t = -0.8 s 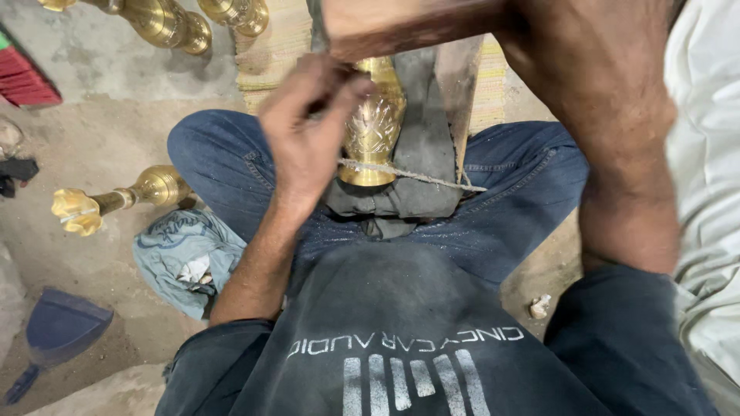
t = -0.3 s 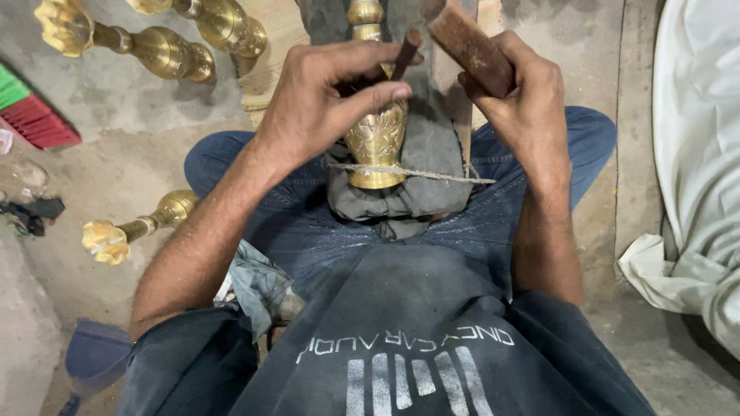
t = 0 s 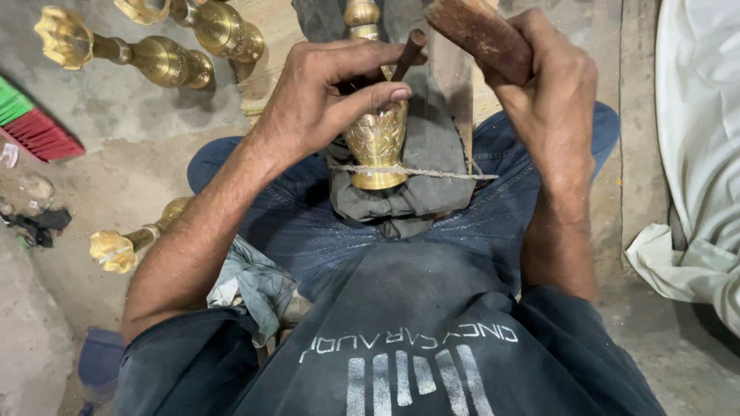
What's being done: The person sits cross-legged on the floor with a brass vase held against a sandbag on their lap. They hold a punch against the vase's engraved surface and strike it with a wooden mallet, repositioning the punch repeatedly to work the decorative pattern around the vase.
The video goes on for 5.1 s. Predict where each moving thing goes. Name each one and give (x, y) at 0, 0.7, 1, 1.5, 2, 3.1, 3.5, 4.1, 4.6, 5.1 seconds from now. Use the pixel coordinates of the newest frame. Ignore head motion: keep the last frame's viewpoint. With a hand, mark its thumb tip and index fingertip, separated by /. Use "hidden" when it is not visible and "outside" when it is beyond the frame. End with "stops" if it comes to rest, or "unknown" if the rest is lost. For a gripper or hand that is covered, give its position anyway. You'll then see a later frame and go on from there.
dark metal punch: (405, 62) (408, 79) (408, 72) (404, 76) (405, 67) (403, 64) stops
wooden mallet: (486, 39) (565, 38) (566, 39) (492, 51) (520, 39) (540, 36) (536, 37) (489, 36) (541, 33) (476, 38)
right hand: (492, 62)/(508, 35) (528, 66)/(548, 51) (523, 62)/(551, 49) (520, 71)/(544, 55) (515, 68)/(539, 49) (529, 65)/(535, 36) (536, 67)/(530, 35) (525, 64)/(527, 39) (511, 61)/(516, 40) (501, 47)/(534, 54)

